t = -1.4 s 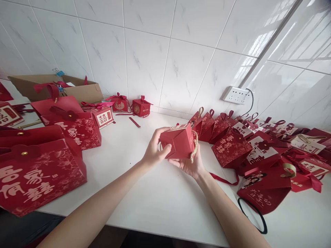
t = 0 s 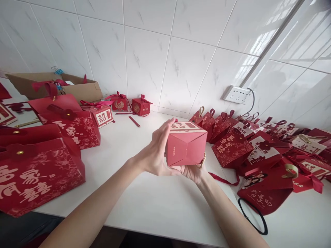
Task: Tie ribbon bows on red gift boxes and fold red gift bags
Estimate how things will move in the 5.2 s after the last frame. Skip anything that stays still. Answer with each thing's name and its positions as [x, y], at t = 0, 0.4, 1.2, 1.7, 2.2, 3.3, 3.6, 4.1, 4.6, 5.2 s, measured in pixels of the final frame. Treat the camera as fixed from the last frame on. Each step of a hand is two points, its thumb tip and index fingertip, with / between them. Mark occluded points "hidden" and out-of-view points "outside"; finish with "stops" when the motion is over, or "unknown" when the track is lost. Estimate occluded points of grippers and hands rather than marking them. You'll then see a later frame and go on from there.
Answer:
small red gift box with rope handle: [186, 144] [181, 142] [182, 144] [182, 144] [182, 144] [177, 138] [178, 138] [179, 140] stops
left hand: [181, 174]/[167, 123] [177, 159]/[175, 124] [177, 157]/[179, 131] [177, 157]/[179, 131] [177, 157]/[179, 131] [175, 149]/[178, 133] [176, 148]/[180, 137] [177, 152]/[179, 133] [177, 155]/[178, 133] [178, 155]/[179, 134]
right hand: [195, 145]/[175, 140] [201, 138]/[200, 126] [184, 146]/[188, 133] [184, 147]/[188, 133] [184, 146]/[188, 133] [187, 145]/[187, 147] [188, 145]/[187, 148] [189, 146]/[188, 150] [187, 147]/[186, 150] [197, 143]/[196, 145]

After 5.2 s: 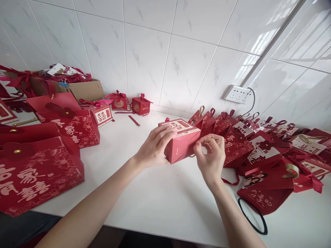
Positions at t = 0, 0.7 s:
left hand: [178, 154]/[179, 133] [177, 166]/[168, 122]
right hand: [197, 143]/[197, 145] [204, 136]/[205, 136]

